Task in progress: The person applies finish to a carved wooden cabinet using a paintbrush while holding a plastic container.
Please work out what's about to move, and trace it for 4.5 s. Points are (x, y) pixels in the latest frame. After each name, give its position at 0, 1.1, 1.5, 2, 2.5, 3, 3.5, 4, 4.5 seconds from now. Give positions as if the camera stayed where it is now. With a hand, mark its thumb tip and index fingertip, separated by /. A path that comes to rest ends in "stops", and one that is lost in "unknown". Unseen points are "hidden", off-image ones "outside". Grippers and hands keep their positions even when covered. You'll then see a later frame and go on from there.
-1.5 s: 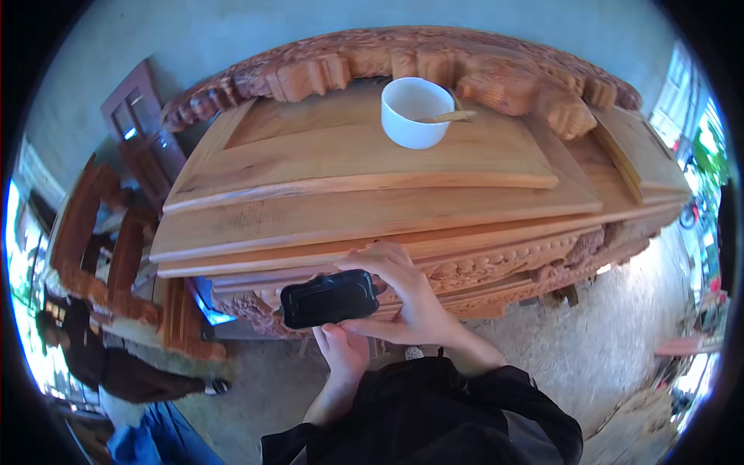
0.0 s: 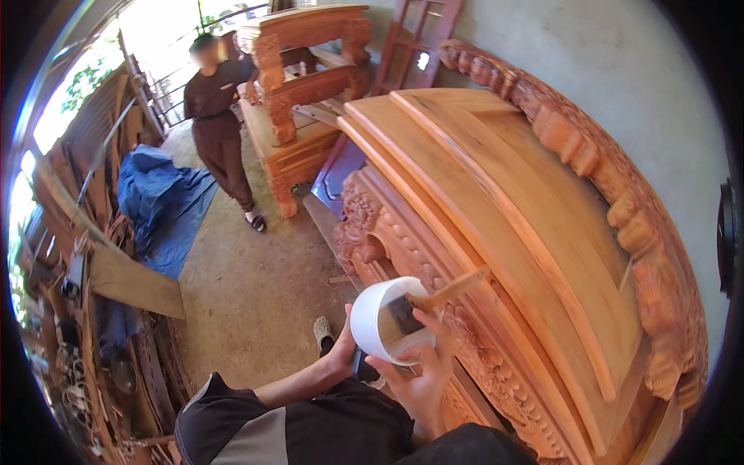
white plastic container: (392, 321) (282, 396) (240, 415) (226, 410) (239, 398) (252, 394) (248, 393) (229, 386) (217, 384)
wooden-handled paintbrush: (428, 305) (302, 392) (251, 426) (242, 424) (282, 412) (518, 372) (469, 358) (482, 332) (480, 329)
small black device: (364, 366) (283, 411) (260, 427) (249, 423) (254, 415) (250, 406) (251, 409) (238, 405) (227, 405)
left hand: (347, 300)/(390, 306) (263, 379)/(308, 367) (245, 402)/(275, 373) (233, 399)/(259, 367) (242, 387)/(264, 361) (233, 368)/(266, 370) (231, 371)/(265, 372) (219, 370)/(248, 365) (210, 370)/(236, 365)
right hand: (368, 358)/(406, 359) (346, 389)/(378, 365) (288, 409)/(291, 407) (280, 406)/(283, 403) (334, 397)/(334, 397) (531, 352)/(524, 360) (485, 333)/(475, 337) (502, 314)/(493, 325) (488, 298)/(478, 316)

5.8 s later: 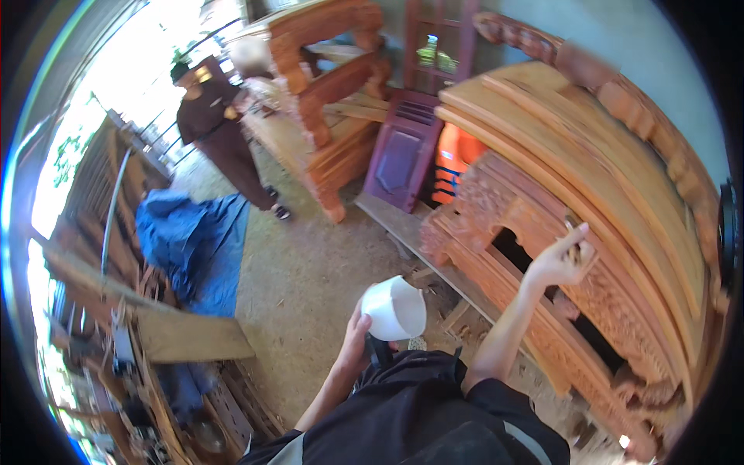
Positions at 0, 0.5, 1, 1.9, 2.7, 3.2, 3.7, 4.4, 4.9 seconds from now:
white plastic container: (393, 309) (412, 304) (404, 300) (409, 298) (412, 296) (409, 294) (412, 295) (437, 299) (462, 294)
wooden-handled paintbrush: (573, 239) (548, 228) (541, 221) (536, 212) (523, 199) (500, 188) (493, 188) (560, 256) (586, 289)
small black device: (379, 350) (387, 341) (381, 340) (388, 337) (392, 336) (391, 335) (391, 334) (409, 331) (426, 319)
left hand: (367, 317)/(377, 294) (384, 303)/(400, 290) (365, 294)/(394, 296) (379, 298)/(394, 285) (385, 295)/(395, 279) (376, 291)/(395, 286) (384, 293)/(396, 281) (404, 284)/(428, 294) (435, 270)/(453, 287)
right hand: (580, 217)/(570, 235) (554, 213)/(549, 232) (546, 204)/(542, 224) (532, 194)/(532, 206) (518, 182)/(517, 190) (494, 176)/(496, 183) (488, 177)/(493, 183) (556, 244)/(555, 255) (584, 272)/(580, 278)

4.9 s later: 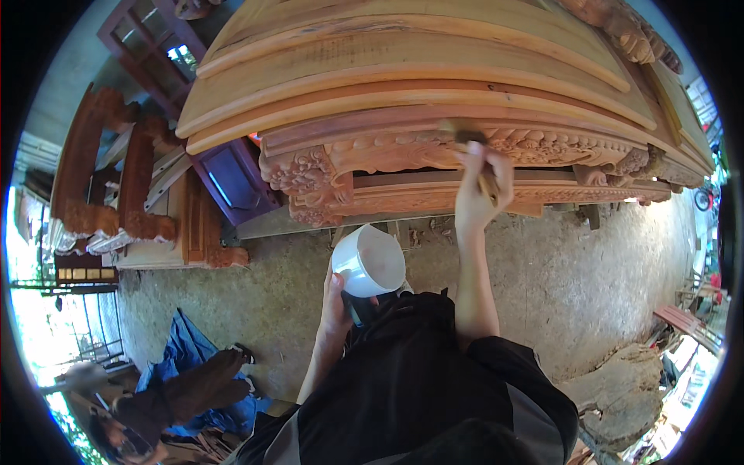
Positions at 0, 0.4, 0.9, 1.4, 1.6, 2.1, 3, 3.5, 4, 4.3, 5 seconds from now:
white plastic container: (369, 260) (351, 246) (333, 243) (307, 243) (321, 240) (403, 227) (435, 216) (428, 208) (503, 223) (547, 232) (607, 234)
wooden-handled paintbrush: (479, 160) (469, 180) (412, 188) (409, 185) (468, 177) (512, 183) (544, 163) (586, 167) (588, 196) (588, 208) (587, 237)
small black device: (362, 309) (339, 291) (321, 287) (301, 287) (312, 284) (393, 274) (438, 261) (428, 259) (490, 266) (536, 238) (582, 25)
left hand: (326, 272)/(358, 257) (306, 252)/(341, 239) (288, 248)/(325, 239) (264, 254)/(300, 241) (278, 250)/(315, 237) (362, 238)/(387, 221) (400, 229)/(423, 215) (384, 220)/(415, 205) (484, 236)/(465, 195) (566, 268)/(532, 195) (569, 24)/(538, 4)
right hand: (463, 147)/(464, 155) (462, 174)/(461, 179) (399, 196)/(393, 199) (406, 194)/(407, 188) (466, 181)/(467, 179) (506, 192)/(506, 182) (560, 177)/(546, 171) (587, 174)/(577, 173) (535, 213)/(516, 190) (566, 208)/(534, 200) (619, 212)/(598, 214)

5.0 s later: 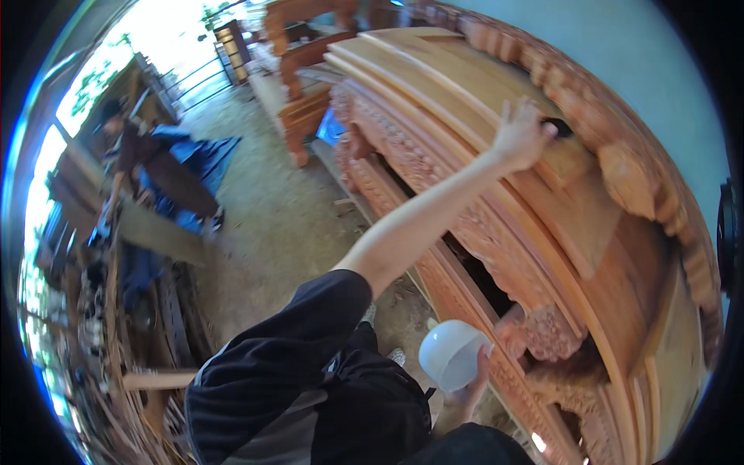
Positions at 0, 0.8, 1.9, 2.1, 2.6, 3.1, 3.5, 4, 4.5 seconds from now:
white plastic container: (455, 356) (454, 301) (442, 328) (439, 328) (450, 329) (455, 331) (458, 333) (457, 331) (465, 314)
wooden-handled paintbrush: (432, 325) hidden (412, 308) (409, 309) (421, 310) hidden hidden hidden hidden
left hand: (557, 136)/(539, 111) (285, 464)/(338, 434) (207, 384)/(228, 427) (161, 429)/(196, 455) unknown
right hand: (486, 349)/(469, 334) (467, 313)/(447, 305) (467, 312)/(452, 306) (467, 312)/(452, 306) (477, 317)/(462, 308) (484, 320)/(469, 311) (483, 323)/(470, 315) (484, 325)/(468, 315) (500, 305)/(481, 295)

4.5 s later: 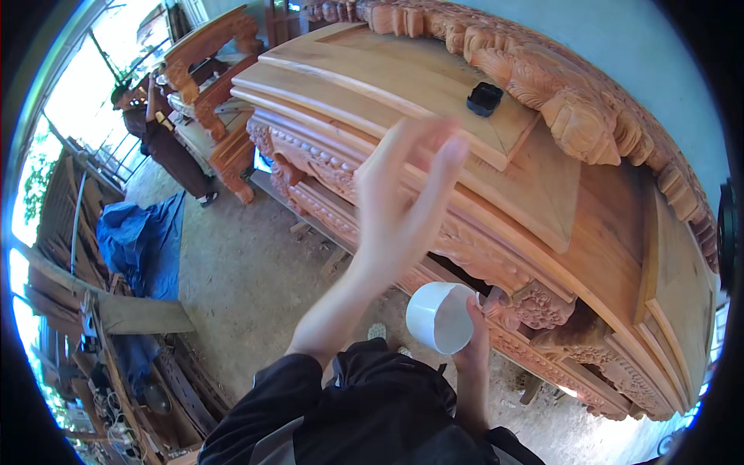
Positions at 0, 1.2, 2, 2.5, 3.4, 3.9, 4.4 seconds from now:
white plastic container: (442, 317) (387, 287) (379, 275) (377, 268) (370, 273) (369, 275) (364, 278)
wooden-handled paintbrush: hidden hidden (465, 255) (458, 248) (483, 277) (448, 253) (453, 248)
small black device: (484, 99) (341, 273) (350, 299) (352, 295) (348, 302) (346, 305) (343, 306)
left hand: (465, 154)/(444, 120) (333, 258)/(358, 255) (331, 274)/(361, 270) (333, 270)/(360, 264) (326, 275)/(355, 267) (324, 277)/(353, 270) (316, 277)/(349, 270)
right hand: (475, 298)/(453, 292) (419, 267)/(406, 258) (456, 257)/(456, 248) (444, 274)/(450, 254) (467, 265)/(473, 262) (441, 259)/(442, 249) (450, 266)/(447, 257)

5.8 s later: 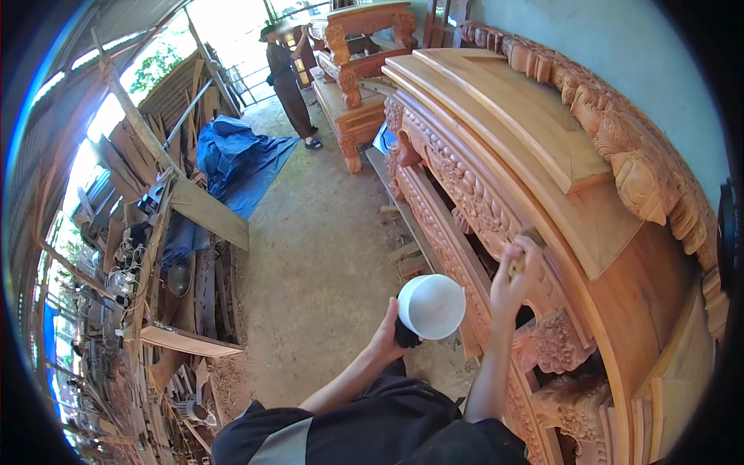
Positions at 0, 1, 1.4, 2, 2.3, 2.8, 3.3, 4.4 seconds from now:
white plastic container: (431, 307) (412, 325) (416, 330) (420, 337) (418, 336) (402, 310) (374, 250) (352, 204)
wooden-handled paintbrush: (522, 255) (530, 264) (529, 279) (553, 326) (547, 318) (507, 244) (489, 223) (465, 195)
small black device: (406, 332) (391, 356) (396, 362) (399, 369) (396, 369) (383, 342) (360, 281) (338, 228)
left hand: (388, 298)/(418, 300) (367, 319)/(402, 315) (375, 322)/(409, 318) (379, 328)/(414, 324) (374, 328)/(410, 324) (359, 302)/(393, 299) (336, 246)/(366, 243) (320, 197)/(346, 196)
right hand: (511, 250)/(519, 245) (525, 254)/(530, 255) (523, 274)/(528, 275) (551, 304)/(555, 307) (546, 292)/(550, 295) (513, 246)/(519, 241) (483, 214)/(486, 210) (461, 183)/(467, 181)

